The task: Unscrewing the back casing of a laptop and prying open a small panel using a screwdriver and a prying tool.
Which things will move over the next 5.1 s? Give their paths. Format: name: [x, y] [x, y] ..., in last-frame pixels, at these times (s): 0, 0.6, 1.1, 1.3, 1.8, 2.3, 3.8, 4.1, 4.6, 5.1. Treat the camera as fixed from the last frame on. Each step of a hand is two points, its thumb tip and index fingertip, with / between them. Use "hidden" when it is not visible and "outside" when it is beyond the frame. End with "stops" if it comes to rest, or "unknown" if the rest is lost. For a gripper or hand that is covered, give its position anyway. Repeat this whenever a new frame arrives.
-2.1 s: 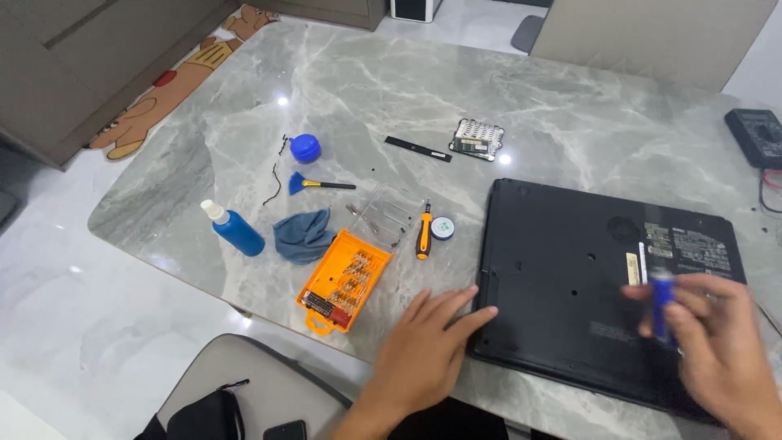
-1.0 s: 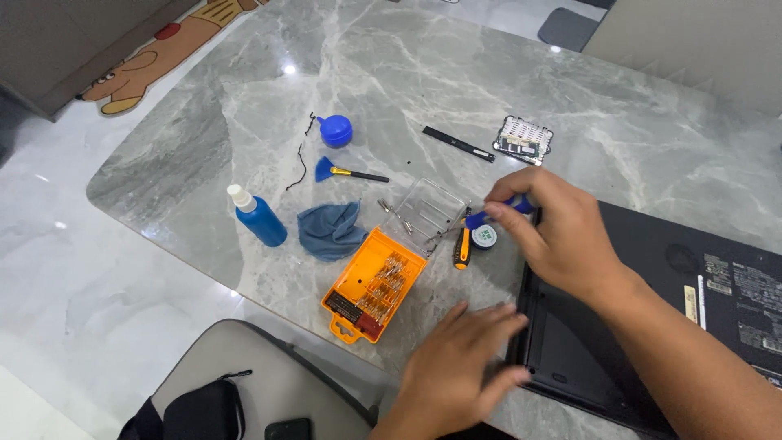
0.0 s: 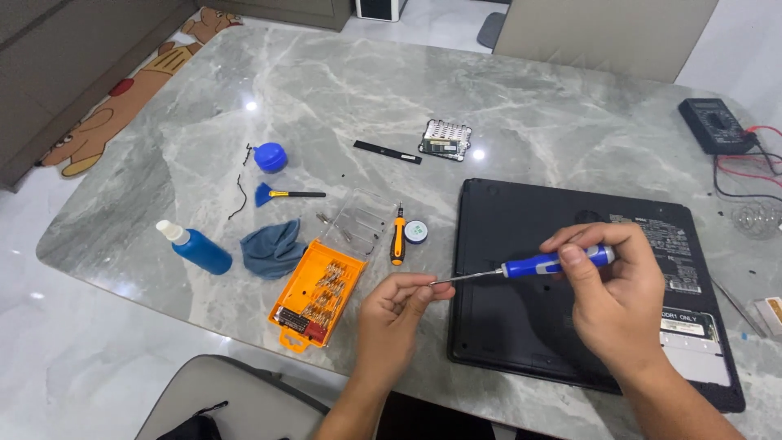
blue-handled screwdriver: [525, 266] [546, 279] [561, 289] [580, 285] [660, 239] [560, 183] [494, 168] [493, 166] [488, 166] [486, 166]
black laptop: [584, 286] [584, 286] [584, 286] [584, 286] [593, 291] [598, 304] [597, 301] [600, 304] stops
left hand: [430, 286]/[435, 281] [444, 293]/[447, 285] [459, 304]/[458, 279] [486, 325]/[435, 242] [499, 355]/[472, 294] [492, 344]/[471, 298] [462, 231]/[467, 216] stops
right hand: [566, 244]/[576, 246] [589, 258]/[599, 261] [602, 278]/[613, 276] [631, 272]/[642, 273] [704, 238]/[737, 233] [574, 171]/[589, 150] [476, 183]/[484, 147] [482, 172]/[499, 133] [483, 157]/[484, 137] [477, 162]/[482, 145]

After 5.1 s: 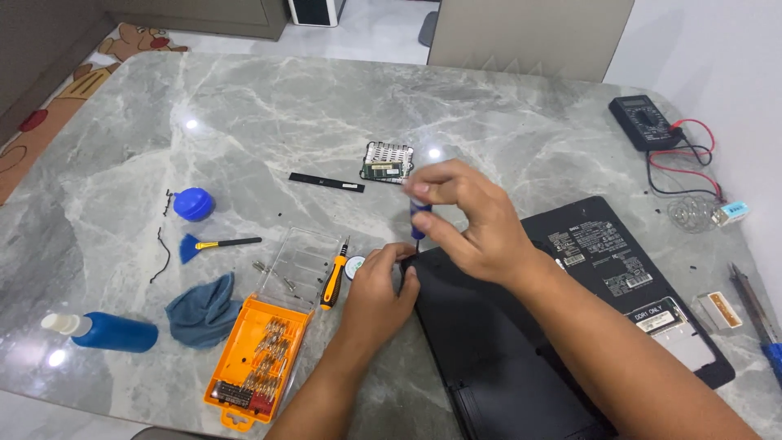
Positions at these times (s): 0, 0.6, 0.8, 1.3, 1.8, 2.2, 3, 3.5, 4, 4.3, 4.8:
blue-handled screwdriver: [420, 218] [427, 218] [422, 223] [431, 223] [422, 222] [424, 219] [440, 224] [309, 277] [306, 274] [367, 237] [491, 214]
left hand: [414, 270]/[414, 246] [412, 268]/[415, 249] [413, 269]/[414, 248] [414, 269]/[415, 248] [413, 272]/[413, 249] [410, 274]/[412, 254] [410, 276]/[411, 252] [367, 246]/[375, 228] [390, 256]/[389, 252] [407, 259]/[409, 249] [386, 248]/[395, 233]
right hand: [409, 214]/[412, 195] [415, 223]/[431, 195] [411, 220]/[415, 191] [418, 236]/[428, 202] [399, 231]/[412, 192] [414, 221]/[430, 183] [435, 215]/[453, 167] [310, 280]/[304, 244] [308, 279]/[300, 245] [388, 227]/[416, 184] [522, 202]/[560, 175]

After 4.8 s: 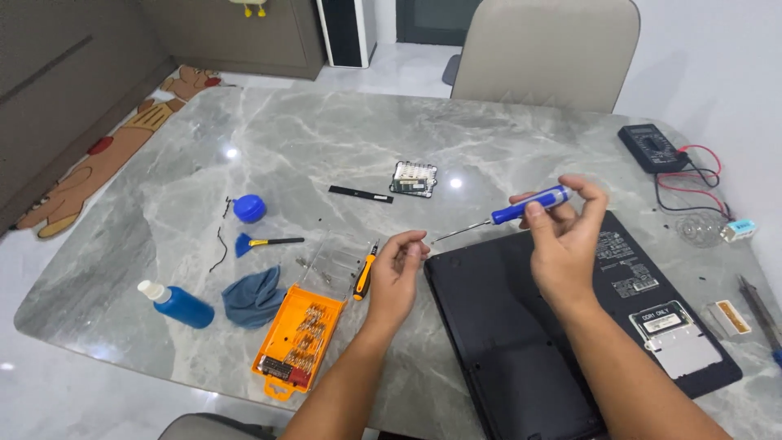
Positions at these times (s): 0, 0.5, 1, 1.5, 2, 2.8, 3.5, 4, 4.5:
blue-handled screwdriver: [506, 214] [507, 218] [466, 235] [455, 242] [447, 246] [465, 234] [671, 198] [714, 197] [679, 181]
left hand: [415, 246]/[423, 234] [427, 249]/[430, 242] [379, 238]/[387, 227] [372, 237]/[380, 226] [371, 237]/[379, 224] [381, 240]/[387, 220] [462, 274]/[448, 234] [467, 280]/[457, 245] [467, 279]/[455, 243]
right hand: [532, 203]/[564, 181] [527, 211]/[558, 191] [490, 235]/[520, 226] [477, 244]/[507, 241] [467, 253]/[500, 260] [481, 245]/[516, 261] [697, 209]/[746, 207] [730, 196]/[766, 176] [680, 183]/[698, 155]

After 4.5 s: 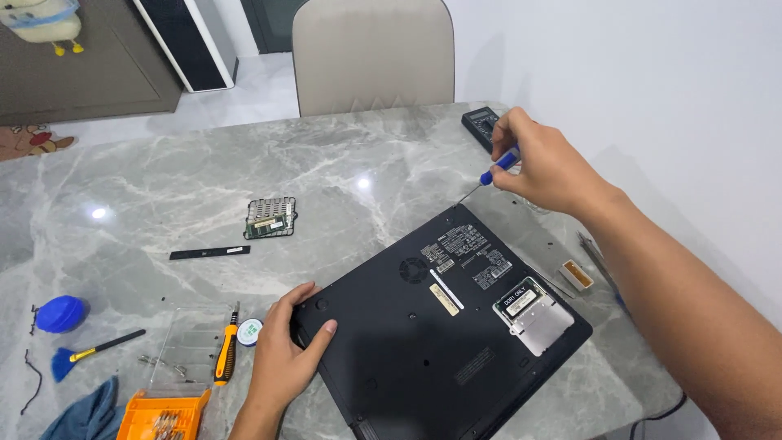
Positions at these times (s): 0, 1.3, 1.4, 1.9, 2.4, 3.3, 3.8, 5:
blue-handled screwdriver: [492, 172] [505, 177] [514, 189] [569, 246] [608, 263] [654, 324] [614, 310] [478, 163]
left hand: [331, 323]/[314, 284] [320, 315]/[318, 291] [325, 313]/[329, 297] [458, 285]/[463, 268] [475, 302]/[473, 293] [524, 328]/[523, 315] [523, 329]/[517, 310] [457, 324]/[435, 277]
right hand: [493, 174]/[499, 145] [514, 172]/[524, 137] [523, 184]/[537, 147] [579, 234]/[608, 189] [621, 247]/[666, 206] [662, 311]/[686, 276] [597, 325]/[660, 255] [463, 157]/[483, 129]

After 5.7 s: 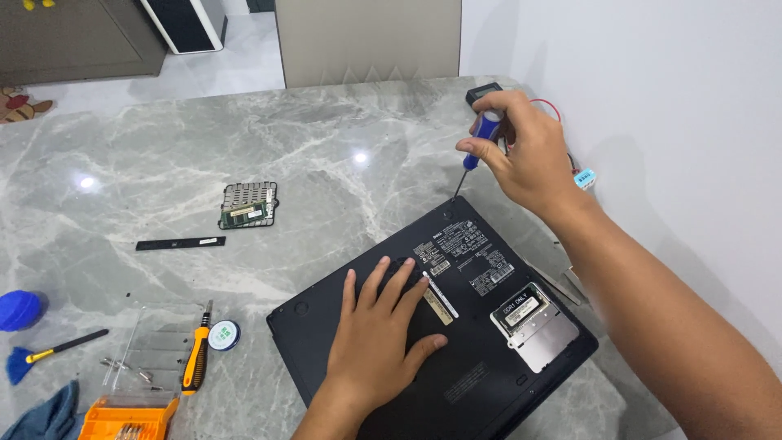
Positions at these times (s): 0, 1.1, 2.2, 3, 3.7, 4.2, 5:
left hand: [445, 335]/[426, 281] [444, 336]/[426, 281] [443, 207]/[445, 193] [449, 199]/[451, 196] stops
right hand: [457, 142]/[478, 109] [452, 144]/[471, 111] [446, 144]/[456, 112] [466, 147]/[476, 105] [455, 144]/[465, 112] [476, 140]/[485, 105] [469, 146]/[491, 117]

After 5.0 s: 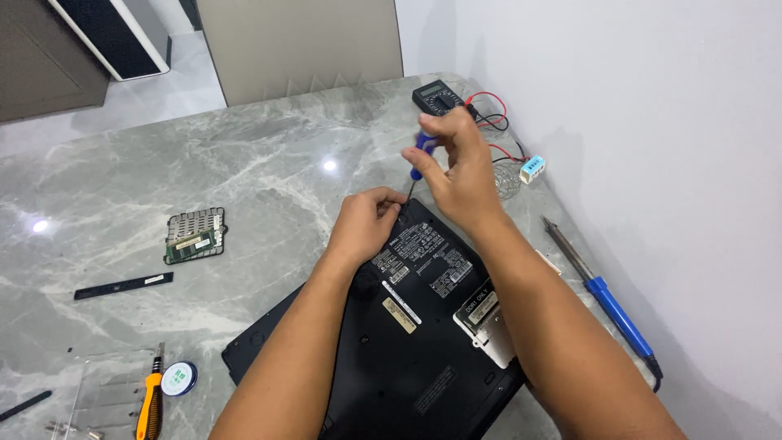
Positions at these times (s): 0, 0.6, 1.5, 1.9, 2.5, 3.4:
left hand: [396, 205]/[405, 199] [396, 205]/[404, 199] [396, 206]/[404, 198] [396, 206]/[404, 198] [396, 206]/[404, 199] outside
right hand: [406, 151]/[423, 119] [409, 150]/[415, 121] [398, 155]/[409, 130] [400, 156]/[403, 132] [404, 155]/[412, 125] [401, 166]/[403, 127]

